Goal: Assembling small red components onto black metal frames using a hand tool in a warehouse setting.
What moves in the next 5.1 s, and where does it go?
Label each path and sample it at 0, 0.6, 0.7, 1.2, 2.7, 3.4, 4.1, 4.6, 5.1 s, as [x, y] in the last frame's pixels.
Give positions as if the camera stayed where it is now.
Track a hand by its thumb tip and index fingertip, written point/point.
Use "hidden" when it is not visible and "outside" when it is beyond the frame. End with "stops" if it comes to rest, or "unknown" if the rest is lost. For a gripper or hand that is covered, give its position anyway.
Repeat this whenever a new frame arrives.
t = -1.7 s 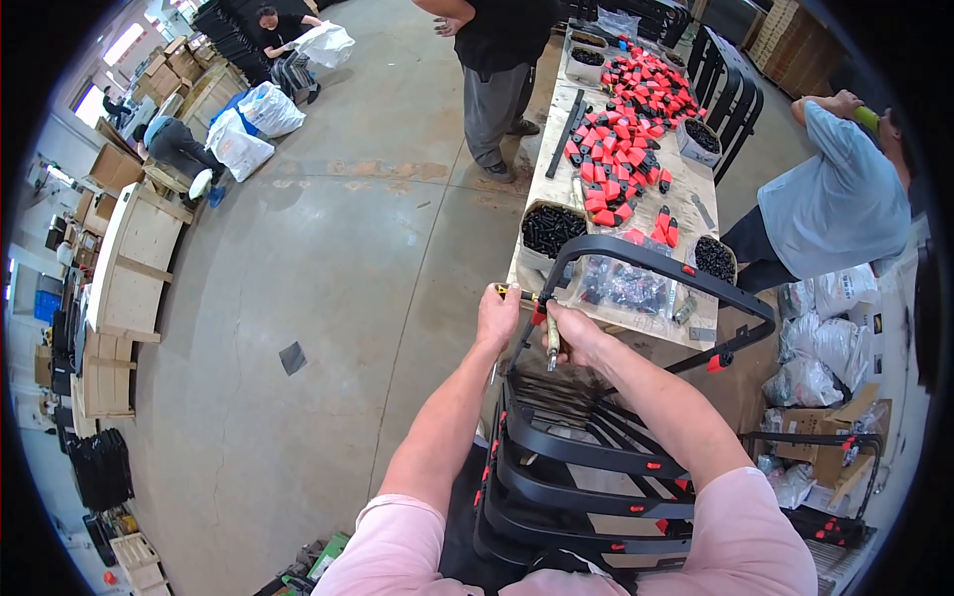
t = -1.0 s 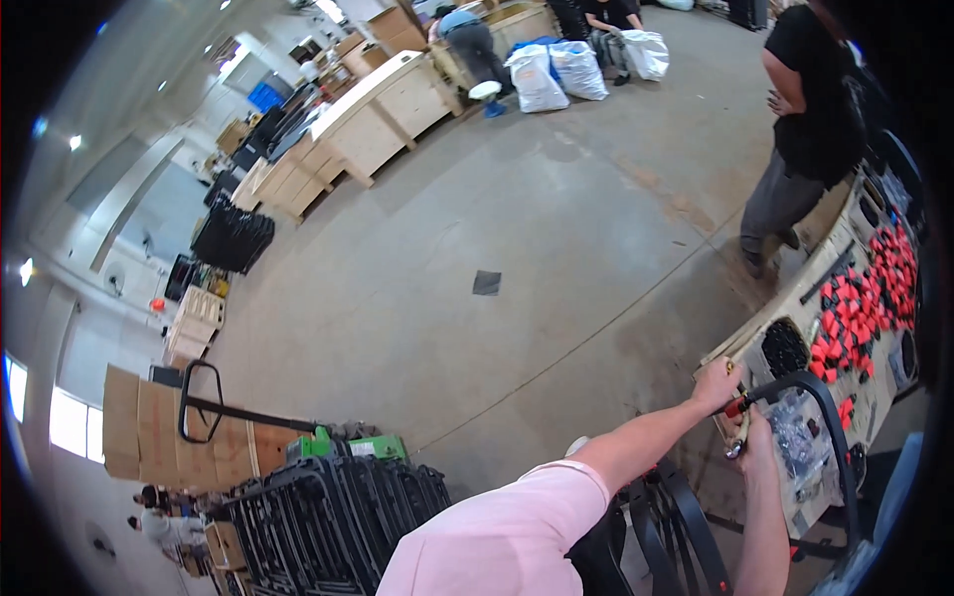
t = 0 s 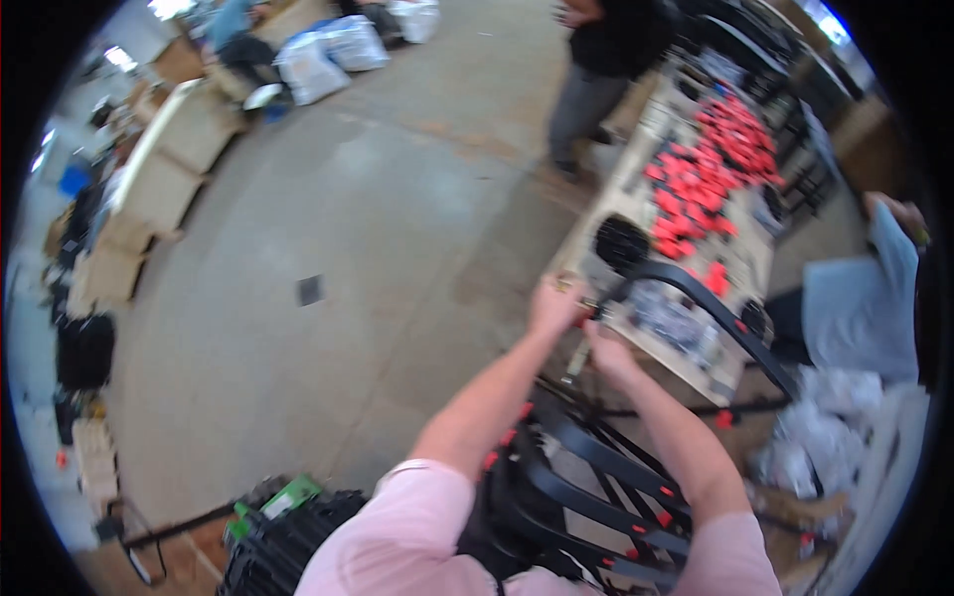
black U-shaped metal frame with red clips: [713, 305] [723, 316] [722, 314] [721, 314] [721, 311] [730, 318] [737, 328] stops
metal ratchet wrench: [578, 358] [581, 363] [583, 361] [586, 358] [586, 359] [661, 318] [709, 264] [713, 267] [710, 260]
yellow and black screwdriver tool: [565, 285] [564, 288] [563, 288] [563, 286] [562, 285] [546, 291] [545, 330] stops
left hand: [585, 285]/[570, 278] [574, 286]/[570, 298] [574, 286]/[570, 298] [574, 283]/[571, 294] [573, 282]/[570, 295] [549, 298]/[546, 291] [590, 325]/[571, 319] [592, 321]/[577, 317] [586, 331]/[573, 337]
right hand: [594, 323]/[584, 338] [594, 319]/[584, 344] [596, 319]/[584, 344] [593, 321]/[582, 340] [589, 322]/[586, 340] [657, 314]/[663, 339] [702, 265]/[700, 288] stops

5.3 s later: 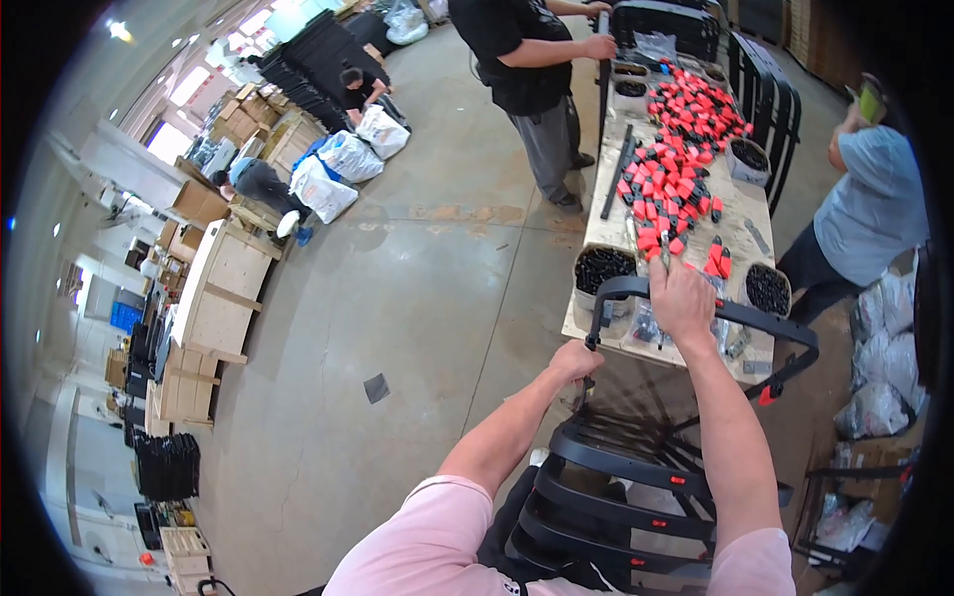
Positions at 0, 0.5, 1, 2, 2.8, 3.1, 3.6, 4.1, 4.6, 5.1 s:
metal ratchet wrench: [665, 253] [664, 256] [653, 260] [658, 257] [652, 258] [660, 256] [671, 249] [715, 290] [754, 332] [762, 370]
yellow and black screwdriver tool: [581, 381] [591, 388] [580, 391] [552, 370] [560, 361] [551, 376] [509, 387] [687, 365] [760, 395] [788, 414]
left hand: [600, 362]/[593, 367] [603, 355]/[594, 361] [598, 365]/[589, 372] [595, 359]/[578, 358] [604, 346]/[588, 337] [593, 360]/[576, 344] [538, 317]/[544, 318] [730, 301]/[722, 309] [770, 335]/[763, 356] [763, 345]/[766, 354]
right hand: [655, 259]/[667, 274] [653, 260]/[665, 276] [647, 262]/[662, 277] [649, 261]/[663, 271] [645, 265]/[662, 277] [649, 263]/[664, 277] [656, 252]/[671, 258] [722, 313]/[733, 304] [770, 371]/[772, 347] [782, 429]/[781, 421]

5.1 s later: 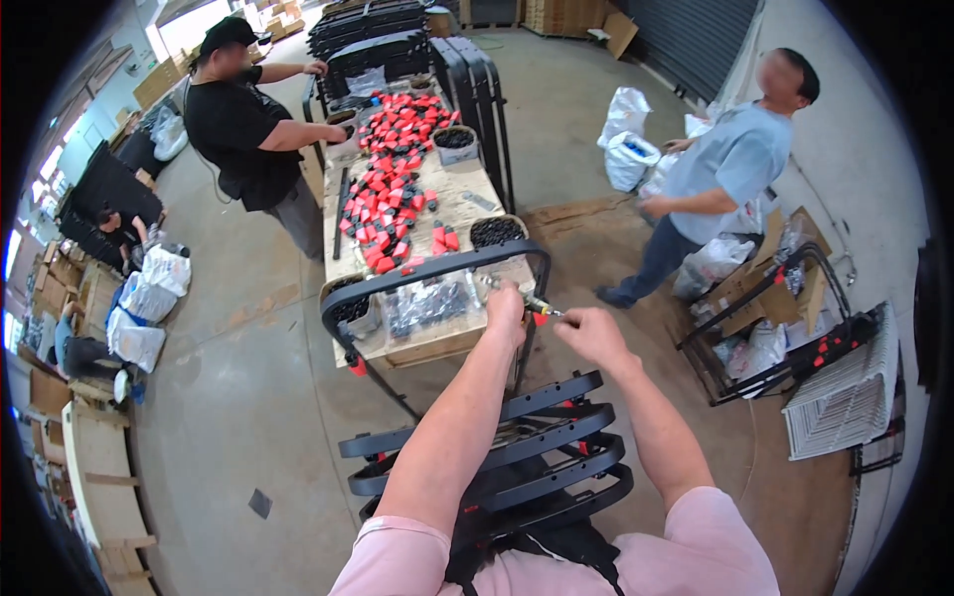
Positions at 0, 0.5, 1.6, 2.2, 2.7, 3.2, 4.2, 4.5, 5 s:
metal ratchet wrench: [522, 299] [535, 290] [513, 325] [502, 296] hidden hidden hidden hidden [513, 326]
yellow and black screwdriver tool: [560, 316] [552, 313] [571, 294] [586, 333] [580, 359] hidden hidden hidden [590, 405]
left hand: [509, 279]/[519, 285] [520, 276]/[532, 280] [505, 287]/[506, 287] [519, 307]/[510, 301] [518, 349]/[518, 347] [516, 353]/[516, 354] [510, 354]/[512, 353] [511, 349]/[510, 342] [514, 338]/[505, 331]
right hand: [560, 330]/[562, 325] [546, 310]/[546, 309] [570, 301]/[567, 299] [577, 331]/[580, 338] [580, 345]/[583, 359] [591, 400]/[595, 404] [583, 409]/[587, 410] [583, 415]/[592, 418] [588, 401]/[592, 404]

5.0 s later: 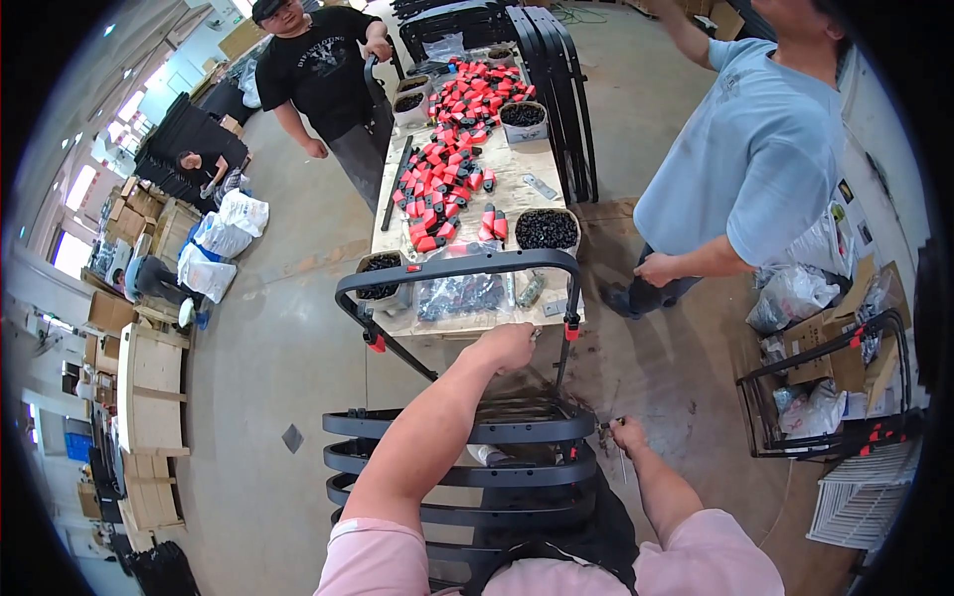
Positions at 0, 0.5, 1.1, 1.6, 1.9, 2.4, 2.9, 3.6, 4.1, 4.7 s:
metal ratchet wrench: [534, 334] hidden hidden hidden hidden hidden [515, 367] [548, 363] [560, 363] [561, 366]
yellow and black screwdriver tool: [614, 428] [625, 425] [637, 422] [633, 428] [638, 426] [632, 401] [607, 357] [607, 325] stops
left hand: [530, 348]/[526, 337] [517, 366]/[517, 363] [544, 343]/[543, 348] [547, 342]/[547, 341] [538, 357]/[540, 355] [548, 344]/[546, 347] [544, 352]/[544, 340] [563, 344]/[559, 329] [570, 344]/[568, 328] [570, 349]/[563, 322]
right hand: [613, 423]/[618, 427] [610, 430]/[617, 428] [635, 415]/[634, 420] [635, 413]/[634, 417] [642, 412]/[639, 417] [635, 390]/[633, 395] [631, 357]/[629, 357] [607, 328]/[604, 322] stops

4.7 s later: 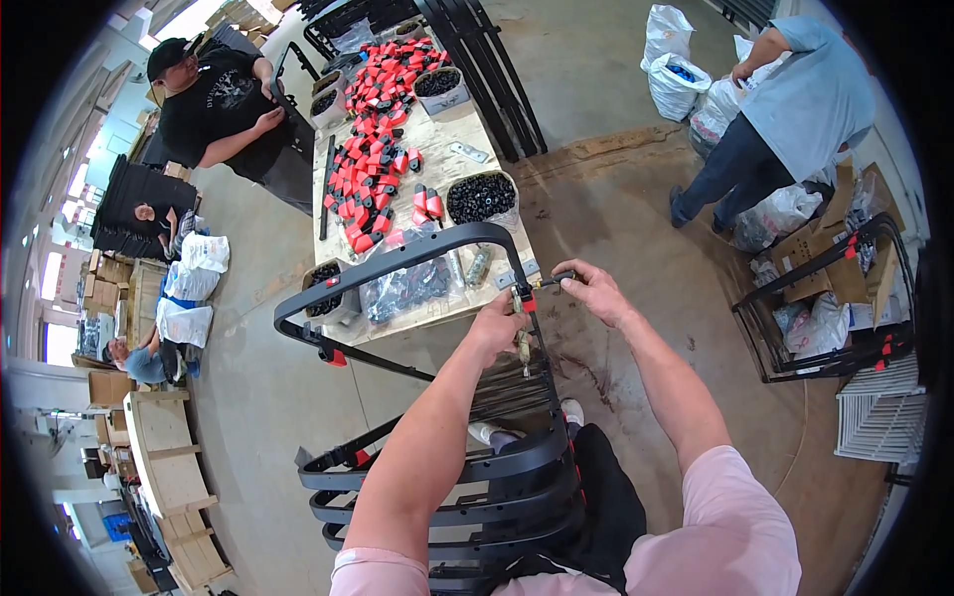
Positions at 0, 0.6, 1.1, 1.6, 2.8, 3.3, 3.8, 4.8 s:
yellow and black screwdriver tool: [562, 277] [564, 275] [556, 276] [556, 277] [559, 277] [561, 297] [564, 290] [581, 288]

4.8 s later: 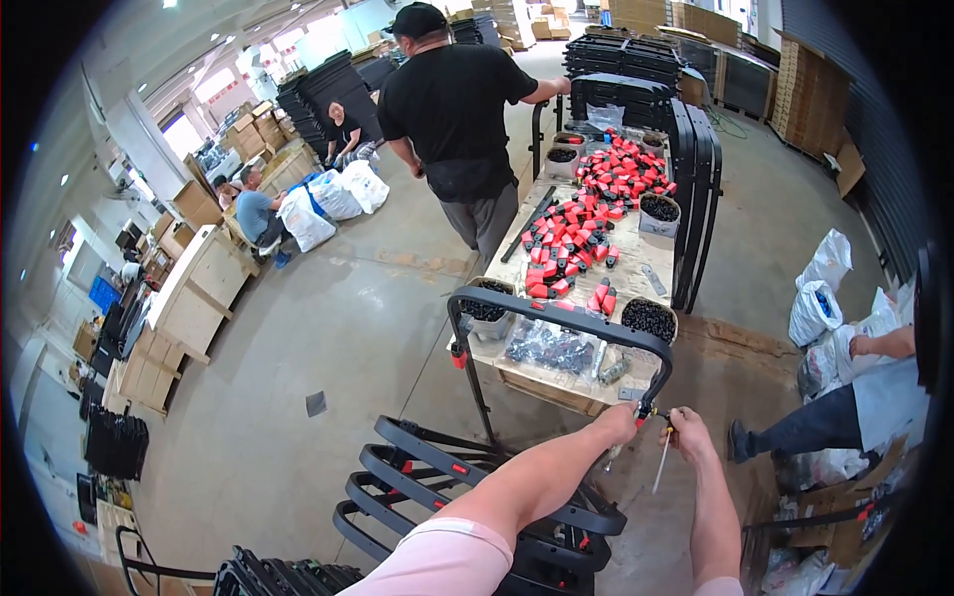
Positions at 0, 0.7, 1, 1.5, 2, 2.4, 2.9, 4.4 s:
metal ratchet wrench: [614, 450] [611, 448] [606, 454] [602, 444] [604, 443] [612, 444] [618, 448] [598, 467]
yellow and black screwdriver tool: [669, 432] [660, 418] [666, 428] [661, 419] [664, 413] [660, 420] [670, 414] [660, 416]
left hand: [619, 418]/[630, 396] [624, 427]/[635, 406] [626, 426]/[629, 411] [618, 428]/[625, 412] [618, 428]/[625, 411] [623, 431]/[628, 418] [634, 427]/[636, 417] [625, 431]/[619, 413]

